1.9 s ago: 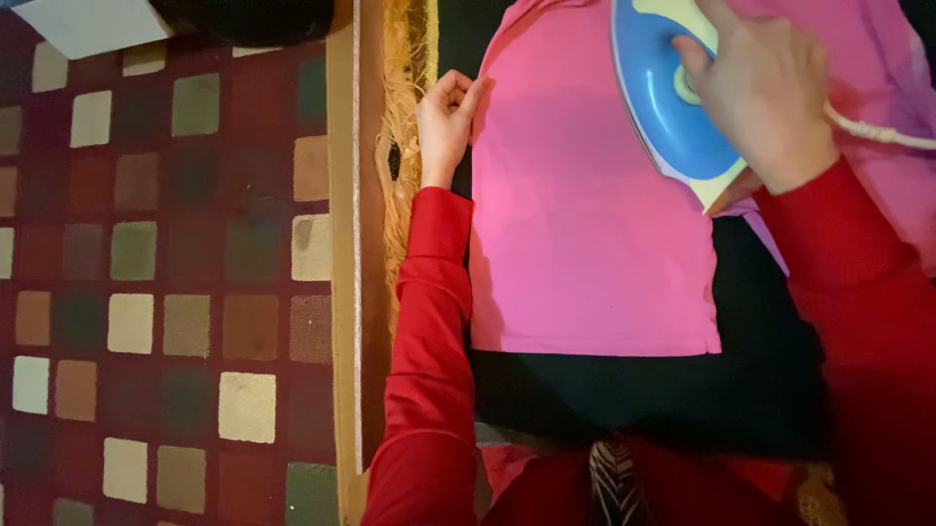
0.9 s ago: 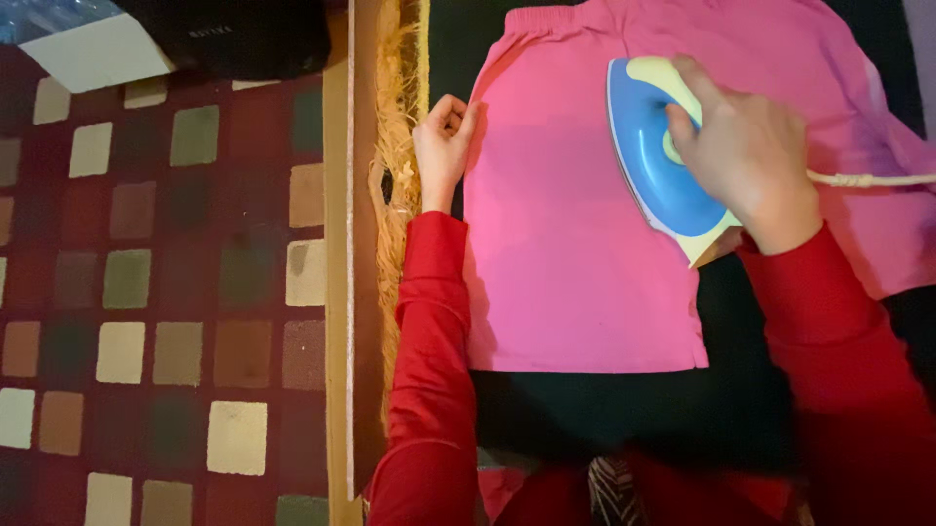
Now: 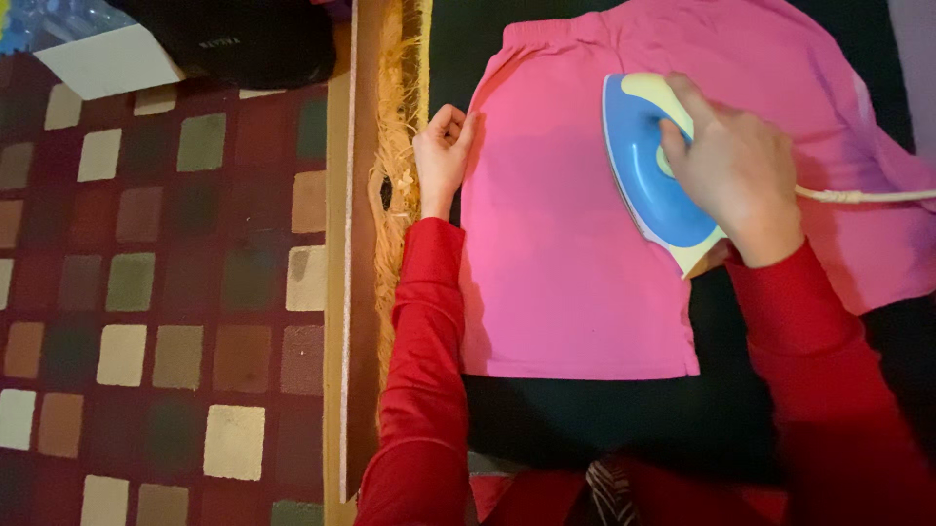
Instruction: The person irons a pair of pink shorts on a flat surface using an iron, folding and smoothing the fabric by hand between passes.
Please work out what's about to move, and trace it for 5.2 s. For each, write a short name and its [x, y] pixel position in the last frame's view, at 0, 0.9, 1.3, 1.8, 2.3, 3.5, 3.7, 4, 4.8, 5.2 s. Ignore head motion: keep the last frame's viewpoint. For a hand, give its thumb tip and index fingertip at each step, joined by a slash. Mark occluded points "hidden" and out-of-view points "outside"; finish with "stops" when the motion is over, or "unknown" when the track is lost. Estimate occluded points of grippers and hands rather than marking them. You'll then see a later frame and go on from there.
blue and cream iron: [670, 172] [663, 166] [648, 127] [666, 171] [659, 147] [689, 176] [677, 140] [673, 119] [682, 138] [684, 165]
right hand: [664, 125]/[674, 72] [656, 120]/[665, 71] [640, 72]/[646, 27] [660, 122]/[672, 76] [648, 93]/[659, 43] [687, 128]/[702, 75] [673, 81]/[688, 36] [667, 64]/[675, 28] [680, 78]/[692, 32] [675, 108]/[687, 52]

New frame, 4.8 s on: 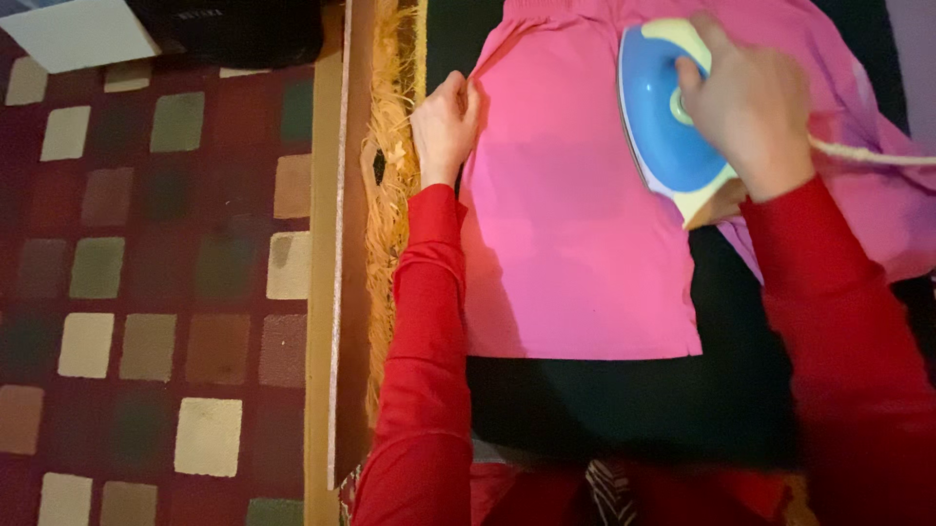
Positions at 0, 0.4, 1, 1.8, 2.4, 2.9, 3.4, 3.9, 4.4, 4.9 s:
blue and cream iron: [683, 120] [687, 146] [665, 108] [684, 137] [724, 146] [705, 92] [753, 148] [731, 90] [771, 164] [730, 88]
right hand: [684, 59]/[697, 11] [680, 87]/[694, 30] [662, 51]/[674, 4] [680, 85]/[694, 32] [725, 94]/[736, 48] [702, 34]/[726, 21] [757, 88]/[774, 44] [730, 28]/[756, 20] [775, 105]/[799, 62] [730, 21]/[753, 35]

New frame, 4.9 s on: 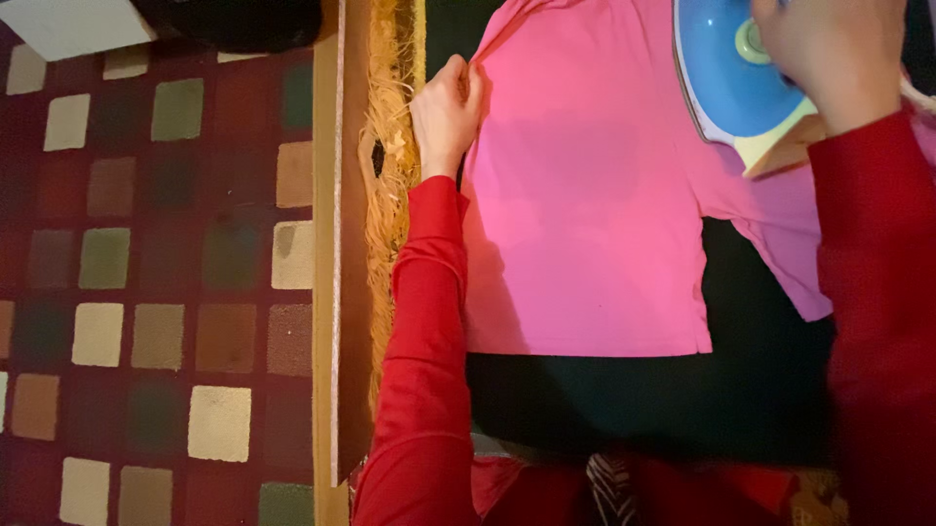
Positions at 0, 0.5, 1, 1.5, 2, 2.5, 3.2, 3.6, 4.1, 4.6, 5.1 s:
blue and cream iron: [752, 64] [754, 150] [729, 77] [732, 172] [672, 90] [680, 148] [651, 171] [612, 90] [623, 173] [587, 91] [594, 203]
right hand: outside/[779, 5] [754, 97]/[768, 39] [724, 12]/outside [732, 127]/[742, 67] [658, 36]/[680, 10] [670, 100]/[673, 42] [641, 130]/[640, 71] [598, 49]/[603, 3] [602, 141]/[598, 80] [564, 48]/[574, 9] [567, 191]/[547, 139]

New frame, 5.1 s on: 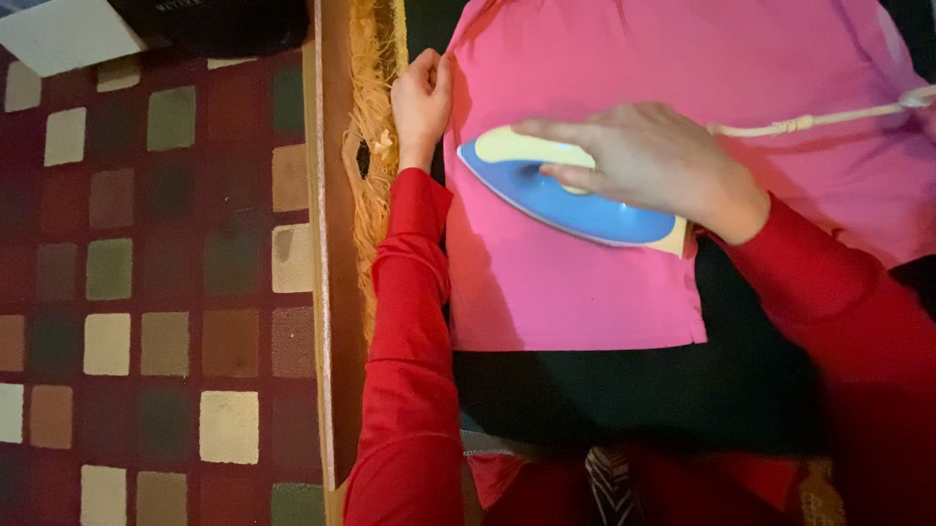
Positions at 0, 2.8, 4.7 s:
blue and cream iron: [578, 187] [798, 34] [839, 57]
pink shorts with white stripes: [661, 140] [599, 140] [599, 167]
left hand: [446, 56]/[435, 82] [406, 55]/[414, 46] [438, 38]/[422, 34]
right hand: [550, 175]/[528, 123] [695, 69]/[707, 38] [600, 323]/[592, 286]

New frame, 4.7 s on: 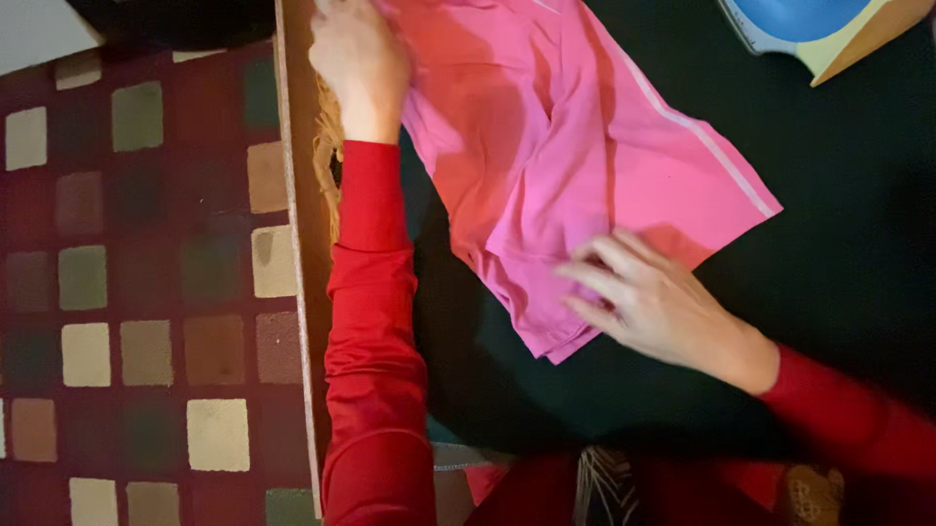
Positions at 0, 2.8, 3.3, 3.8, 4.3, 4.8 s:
pink shorts with white stripes: [563, 153] [551, 172] [623, 172] [621, 172] [611, 172] [601, 192]
right hand: [568, 313]/[560, 276] [675, 200]/[685, 193] [737, 210]/[774, 175] [757, 215]/[761, 217] [725, 276]/[708, 234] [737, 268]/[720, 238]

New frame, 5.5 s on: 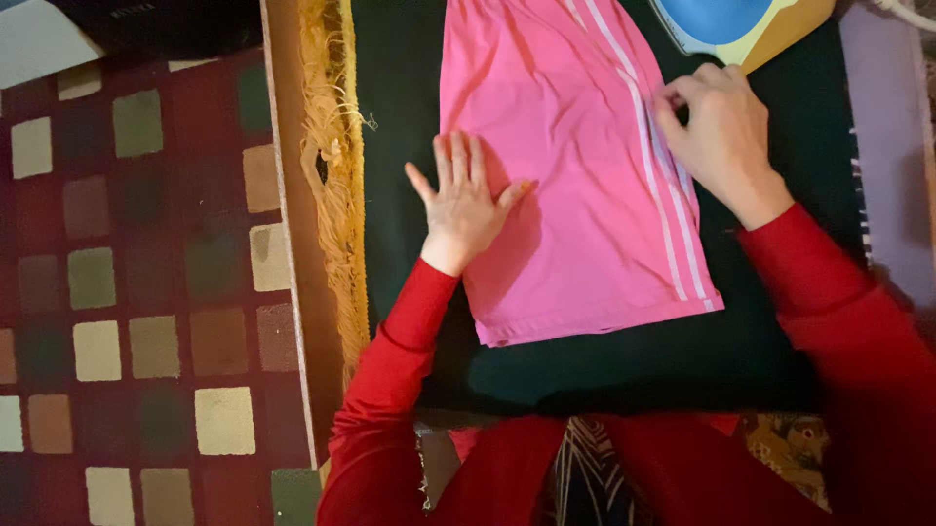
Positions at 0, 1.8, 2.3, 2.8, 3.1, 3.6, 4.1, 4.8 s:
pink shorts with white stripes: [570, 172] [570, 172] [587, 154] [586, 163] [581, 165] [578, 168] stops
left hand: [528, 186]/[470, 134] [553, 176]/[515, 118] unknown
right hand: [652, 112]/[665, 103] [674, 115]/[696, 114] [685, 236]/[716, 227] [710, 248]/[731, 240] [682, 319]/[688, 278] [689, 302]/[692, 283] [705, 304]/[707, 284] [715, 328]/[709, 306]

